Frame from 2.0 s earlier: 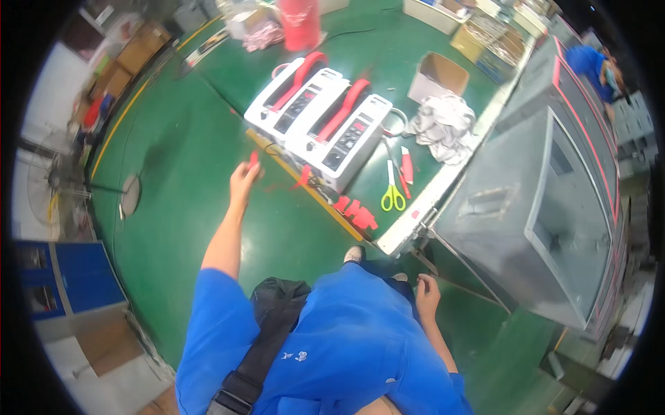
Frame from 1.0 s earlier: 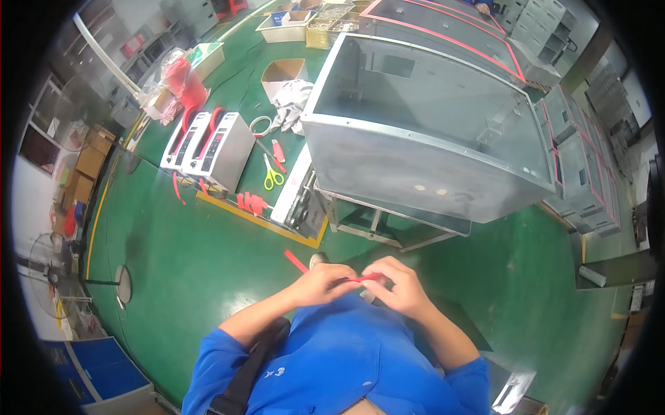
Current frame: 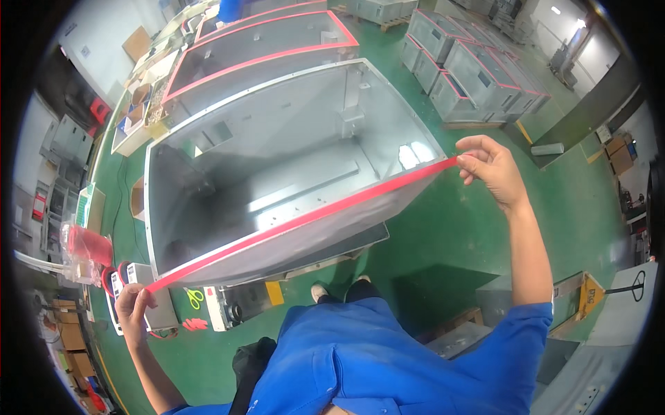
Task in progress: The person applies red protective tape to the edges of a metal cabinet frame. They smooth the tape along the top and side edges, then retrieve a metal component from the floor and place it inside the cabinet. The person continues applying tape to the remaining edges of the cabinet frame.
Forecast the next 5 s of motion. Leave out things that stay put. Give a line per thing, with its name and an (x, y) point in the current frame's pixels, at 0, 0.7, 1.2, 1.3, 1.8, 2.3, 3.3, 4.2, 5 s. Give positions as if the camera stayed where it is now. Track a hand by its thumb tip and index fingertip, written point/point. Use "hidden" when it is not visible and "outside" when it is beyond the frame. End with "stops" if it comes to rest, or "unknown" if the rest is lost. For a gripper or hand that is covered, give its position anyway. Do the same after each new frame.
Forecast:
long red tape strip: (306, 218) (321, 201) (326, 207) (326, 206) (326, 208) (325, 210) (327, 212) (316, 217) (293, 224)
left hand: (146, 290)/(148, 292) (142, 278)/(144, 281) (139, 277)/(140, 280) (140, 277)/(140, 279) (139, 278)/(139, 282) (139, 280)/(139, 283) (139, 280)/(140, 283) (143, 283)/(144, 285) (150, 279)/(149, 282)
right hand: (461, 157)/(460, 151) (445, 147)/(445, 146) (442, 153)/(443, 155) (442, 153)/(443, 155) (438, 159)/(440, 161) (439, 159)/(441, 161) (441, 159)/(441, 162) (446, 159)/(444, 155) (448, 157)/(446, 148)

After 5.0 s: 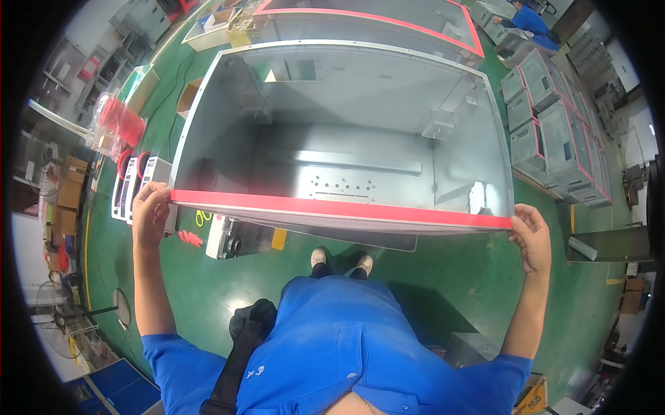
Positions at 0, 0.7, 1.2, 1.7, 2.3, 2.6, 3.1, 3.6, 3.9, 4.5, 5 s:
long red tape strip: (341, 209) (321, 207) (301, 202) (299, 203) (281, 202) (274, 201) (273, 200) (267, 200) (269, 198) (260, 200) (265, 204)
left hand: (164, 189)/(162, 191) (166, 189)/(165, 191) (172, 188)/(170, 190) (173, 189)/(171, 189) (176, 190)/(173, 189) (177, 188)/(174, 188) (179, 189)/(176, 188) (180, 189)/(176, 189) (181, 188)/(177, 190) (177, 189)/(177, 177) (170, 185)/(171, 175)
right hand: (514, 219)/(515, 208) (485, 233)/(496, 215) (421, 237)/(430, 212) (418, 238)/(423, 211) (362, 235)/(362, 204) (316, 229)/(306, 197) unknown

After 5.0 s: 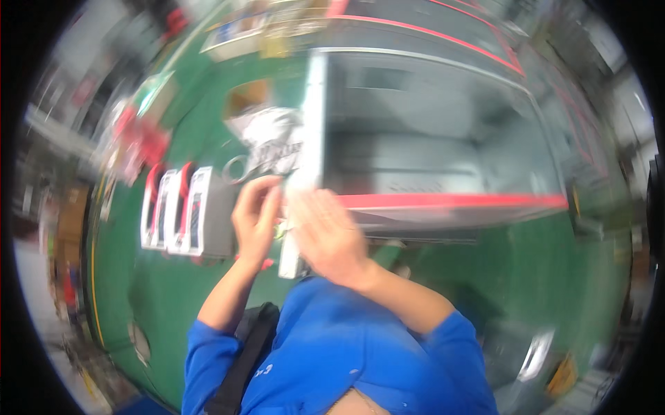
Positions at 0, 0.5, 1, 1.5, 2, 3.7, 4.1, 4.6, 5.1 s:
grey metal cabinet: (426, 143) (436, 158) (435, 165) (446, 180) (445, 183) (417, 154) (426, 150) stops
long red tape strip: (436, 201) (429, 204) (452, 230) (513, 227) (514, 234) (431, 57) (437, 59) stops
long red tape strip: hidden hidden hidden hidden hidden (166, 260) (166, 260) (167, 254) (203, 289)
left hand: (274, 195)/(274, 183) (329, 164)/(337, 143) (376, 206)/(371, 193) (370, 222)/(407, 169) (392, 274)/(382, 247) (464, 217)/(469, 187) (323, 302)/(322, 302) (174, 255)/(165, 257) (211, 299)/(212, 300)
right hand: (303, 233)/(296, 204) (544, 210)/(553, 197) (571, 187)/(571, 175) (436, 314)/(449, 289) (385, 281)/(374, 263) unknown

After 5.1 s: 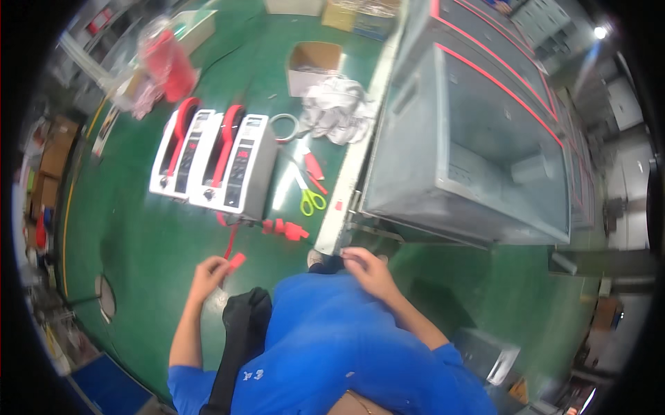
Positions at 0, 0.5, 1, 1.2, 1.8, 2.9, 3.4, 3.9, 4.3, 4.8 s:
long red tape strip: (231, 254) (398, 291) (563, 264) (579, 246) (559, 229) (545, 228) (545, 228) (545, 229) (549, 229) (558, 230)
left hand: (227, 266)/(228, 267) (342, 287)/(347, 278) (355, 239)/(353, 235) (402, 202)/(394, 200) (391, 163)/(385, 163) (372, 149)/(370, 148) (377, 152)/(373, 150) (376, 153)/(375, 153) (378, 149)/(375, 149) (376, 157)/(372, 158)
right hand: (347, 265)/(345, 251) (400, 281)/(403, 279) (576, 255)/(576, 254) (586, 242)/(585, 239) (574, 234)/(572, 234) (566, 237)/(564, 237) stops

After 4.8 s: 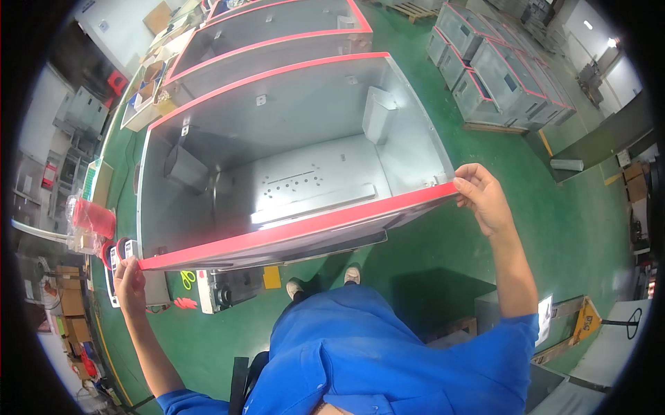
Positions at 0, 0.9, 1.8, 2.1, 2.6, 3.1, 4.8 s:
long red tape strip: (299, 228) (271, 235) (263, 236) (249, 239) (240, 242) (224, 245) (184, 259)
left hand: (131, 260)/(132, 261) (140, 261)/(139, 263) (143, 260)/(139, 264) (144, 261)/(140, 264) (145, 261)/(142, 264) (146, 259)/(143, 262) (149, 258)/(149, 262)
right hand: (458, 179)/(457, 176) (464, 178)/(463, 176) (469, 176)/(469, 174) (444, 197)/(445, 171) (365, 235)/(362, 201) (353, 240)/(341, 209) (265, 254)/(240, 230)

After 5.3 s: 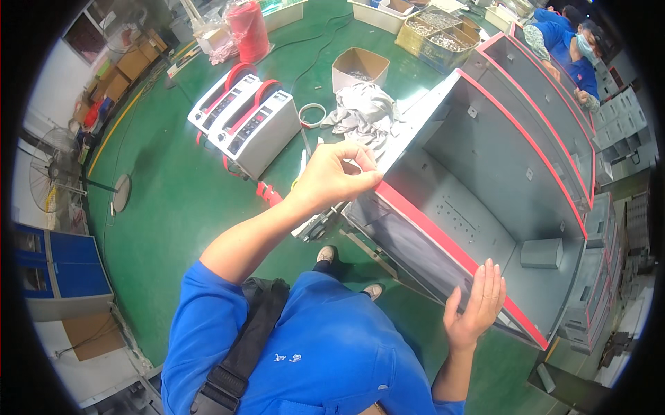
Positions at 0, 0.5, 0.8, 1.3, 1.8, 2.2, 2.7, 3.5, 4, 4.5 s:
grey metal cabinet: (470, 207) (470, 207) (470, 207) (474, 223) (471, 236) (482, 233) (485, 241) stops
long red tape strip: (535, 143) (535, 143) (535, 143) (537, 151) (528, 153) (530, 155) (534, 165) stops
long red tape strip: (459, 255) (451, 244) (463, 252) (495, 288) (497, 315) (490, 315) (503, 325) stops
short red tape strip: hidden hidden hidden hidden hidden hidden (227, 160) (288, 246) (408, 267) (462, 221)
left hand: (378, 181)/(369, 182) (374, 174)/(374, 146) (348, 154)/(354, 136) (402, 162)/(414, 154) (421, 244)/(433, 230) (394, 270)/(417, 257) (227, 159)/(223, 151) (260, 257)/(264, 252) (356, 181)/(366, 175) (445, 109)/(445, 107)
right hand: (464, 289)/(484, 266) (435, 269)/(455, 245) (359, 208)/(370, 180) (513, 330)/(528, 320) (565, 335)/(570, 328) (508, 327)/(523, 314) (345, 296)/(362, 282) (262, 264)/(264, 256) (440, 351)/(446, 347) (457, 333)/(458, 332)

